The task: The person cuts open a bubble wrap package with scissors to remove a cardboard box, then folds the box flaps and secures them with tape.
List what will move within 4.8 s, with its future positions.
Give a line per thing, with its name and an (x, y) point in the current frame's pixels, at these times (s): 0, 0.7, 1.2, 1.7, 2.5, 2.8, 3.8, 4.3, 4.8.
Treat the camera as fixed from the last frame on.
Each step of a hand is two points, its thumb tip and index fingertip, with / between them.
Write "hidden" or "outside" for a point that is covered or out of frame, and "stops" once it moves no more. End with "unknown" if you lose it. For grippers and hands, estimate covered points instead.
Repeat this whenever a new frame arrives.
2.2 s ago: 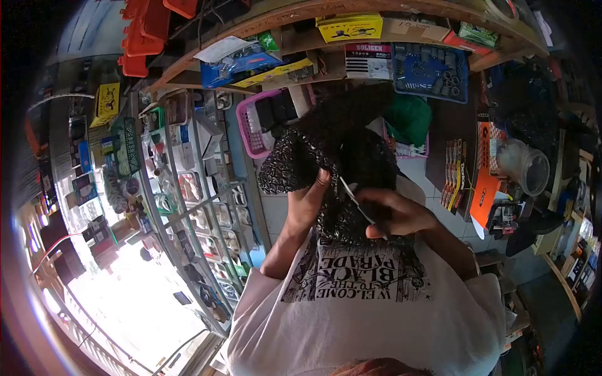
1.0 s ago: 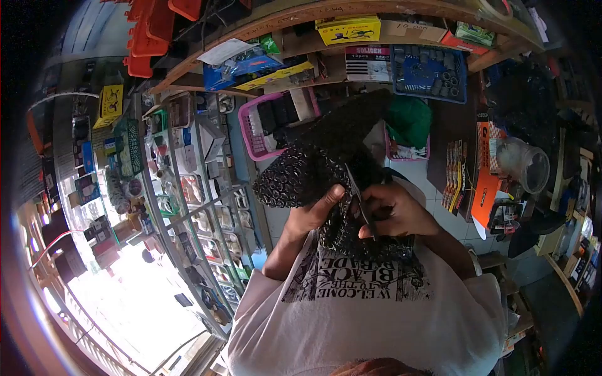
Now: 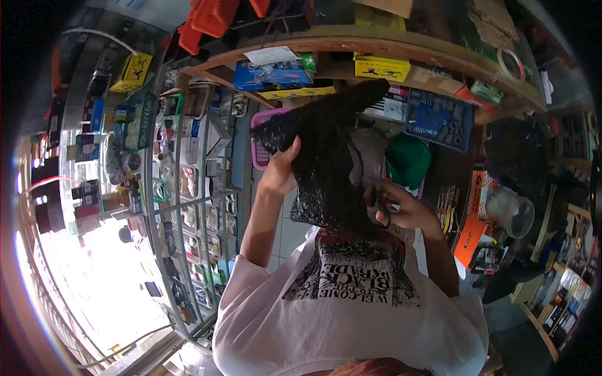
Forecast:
black-handled scissors: (378, 199) (361, 192) (357, 191) (348, 205) (365, 222) (356, 215) (356, 219) (355, 215) (359, 215)
black bubble wrap sheet: (325, 155) (302, 134) (301, 129) (300, 139) (321, 141) (311, 146) (335, 168) (336, 173) (334, 163)
left hand: (298, 149)/(313, 137) (262, 115)/(270, 105) (268, 120)/(280, 113) (256, 136)/(273, 128) (276, 165)/(296, 145) (294, 182)/(295, 161) (330, 202)/(320, 176) (327, 204)/(321, 174) (331, 213)/(330, 181)
right hand: (375, 217)/(366, 187) (350, 201)/(355, 189) (357, 197)/(356, 183) (346, 218)/(344, 199) (378, 243)/(354, 231) (369, 242)/(341, 222) (354, 250)/(344, 223) stops

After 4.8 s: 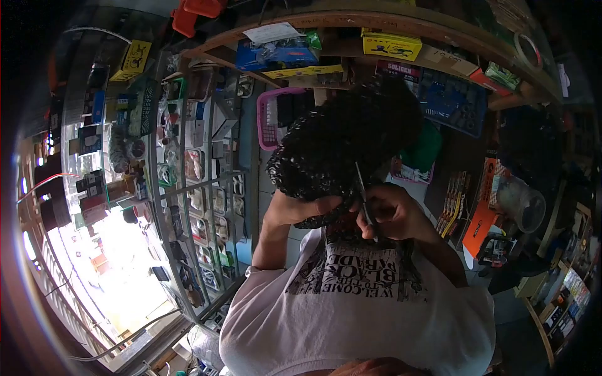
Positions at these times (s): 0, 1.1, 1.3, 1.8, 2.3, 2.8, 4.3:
black-handled scissors: (366, 201) (367, 179) (375, 184) (376, 199) (374, 204) (377, 219) hidden
black bubble wrap sheet: (339, 146) (346, 135) (342, 140) (334, 156) (341, 167) (342, 184) (244, 89)
left hand: (336, 200)/(335, 165) (347, 169)/(342, 148) (344, 177)/(347, 158) (331, 187)/(337, 171) (332, 214)/(344, 200) (322, 239)/(345, 215) (197, 104)/(202, 93)
right hand: (362, 238)/(353, 207) (350, 210)/(353, 179) (362, 216)/(361, 186) (372, 237)/(364, 206) (370, 240)/(362, 214) (371, 247)/(358, 221) (536, 111)/(548, 103)

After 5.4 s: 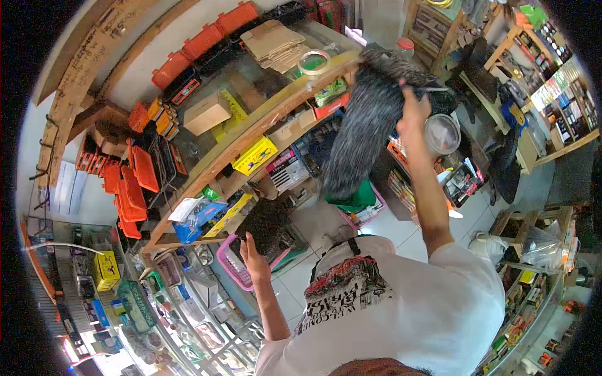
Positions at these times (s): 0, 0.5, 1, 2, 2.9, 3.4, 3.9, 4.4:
black-handled scissors: (428, 90) (444, 76) (366, 47) (339, 51) stops
black bubble wrap sheet: (265, 224) (266, 237) (268, 217) (185, 159) (155, 168) (199, 126) (215, 122) (206, 123)
black bubble wrap sheet: (369, 118) (394, 94) (387, 86) stops
small cardboard box: (207, 114) (207, 114) (207, 114) (207, 114) (202, 114) (220, 61) (224, 59) (212, 86)
left hand: (257, 251)/(244, 232) (260, 255)/(251, 247) (256, 239)/(260, 239) (127, 145)/(133, 136) (118, 185)/(114, 181) (158, 93)/(165, 96) (180, 94)/(171, 94) (198, 132)/(190, 120)
right hand: (403, 83)/(411, 80) (428, 68)/(452, 82) (364, 47)/(376, 48) (220, 109)/(213, 82) (218, 111)/(217, 99) (239, 49)/(242, 59) (250, 49)/(244, 63) (228, 68)/(228, 78)

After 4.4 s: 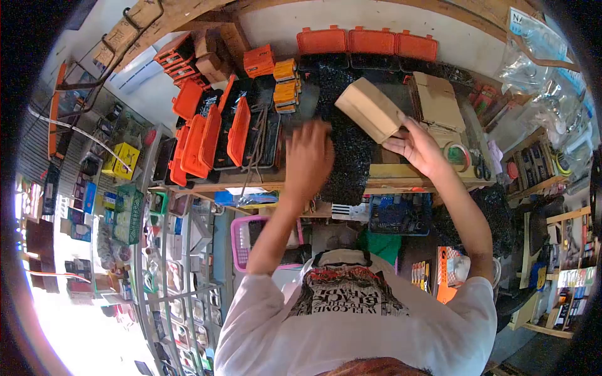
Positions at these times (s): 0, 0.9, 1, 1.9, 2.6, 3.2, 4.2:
black bubble wrap sheet: (343, 146) (326, 137) (326, 138) (323, 143) (333, 153) (312, 100) (312, 100)
small cardboard box: (371, 110) (337, 164) (337, 165) (330, 168) (354, 106) (332, 126) (319, 135)
left hand: (328, 147)/(328, 127) (323, 221)/(332, 202) (324, 222)/(334, 203) (323, 241)/(333, 222) (332, 220)/(338, 189) (346, 175)/(341, 149) (349, 187)/(354, 176)
right hand: (403, 113)/(392, 117) (366, 179)/(366, 160) (365, 180)/(364, 161) (357, 181)/(362, 163) (383, 103)/(377, 110) (377, 120)/(354, 130) (372, 135)/(344, 144)

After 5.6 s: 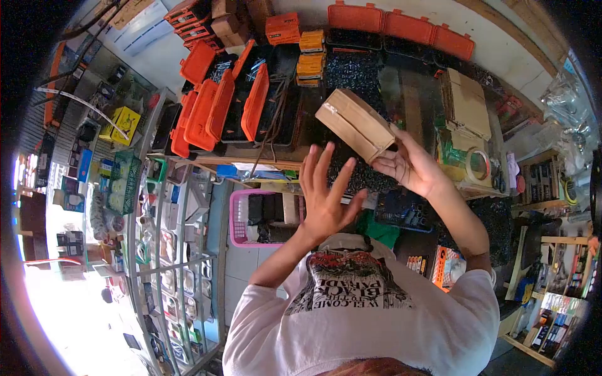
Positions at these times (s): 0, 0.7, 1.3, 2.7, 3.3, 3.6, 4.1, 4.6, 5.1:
black bubble wrap sheet: (356, 85) (356, 85) (356, 85) (356, 114) (366, 129) (362, 125) (358, 111) (362, 123) (378, 127)
small cardboard box: (355, 125) (361, 115) (360, 141) (364, 142) hidden hidden hidden hidden hidden
left hand: (363, 191)/(357, 162) (328, 194)/(337, 176) (322, 208)/(333, 195) (330, 165)/(329, 140) (336, 143)/(326, 143) (334, 135)/(324, 138) (331, 124)/(326, 117) (333, 121)/(330, 108) (356, 124)/(345, 97)
right hand: (396, 126)/(375, 135) (389, 115)/(394, 116) (389, 156)/(392, 136) (401, 168)/(394, 142) (395, 137)/(397, 136) (390, 129)/(395, 128) (357, 171)/(355, 127) (371, 165)/(357, 119) (364, 124)/(363, 113)

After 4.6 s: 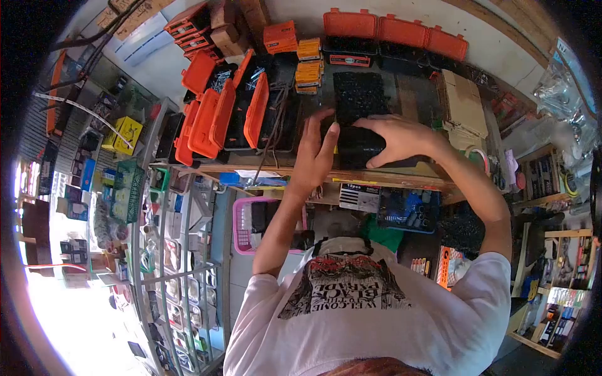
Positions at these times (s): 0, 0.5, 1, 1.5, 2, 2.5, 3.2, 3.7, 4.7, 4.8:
black bubble wrap sheet: (360, 127) (375, 130) (368, 121) (378, 133) (373, 137) (382, 141) (381, 150) (387, 145) (423, 159) (423, 159)
roll of clear tape: (477, 160) (477, 160) (477, 160) (477, 160) (477, 160) (477, 160) (477, 160) (477, 160) (484, 191) (480, 208)
left hand: (332, 126)/(329, 113) (355, 128)/(343, 103) (360, 105)/(351, 107) (340, 107)/(342, 101) (363, 112)/(354, 113) (382, 137)/(368, 109) (370, 131)/(373, 124) (373, 140)/(376, 121) (456, 206)/(457, 184) (469, 215)/(473, 188)
right hand: (371, 167)/(355, 124) (362, 128)/(361, 118) (376, 144)/(369, 106) (383, 146)/(370, 117) (388, 166)/(376, 124) (395, 168)/(394, 113) (394, 162)/(388, 127) (395, 162)/(393, 122) (482, 223)/(486, 215) (476, 237)/(480, 229)

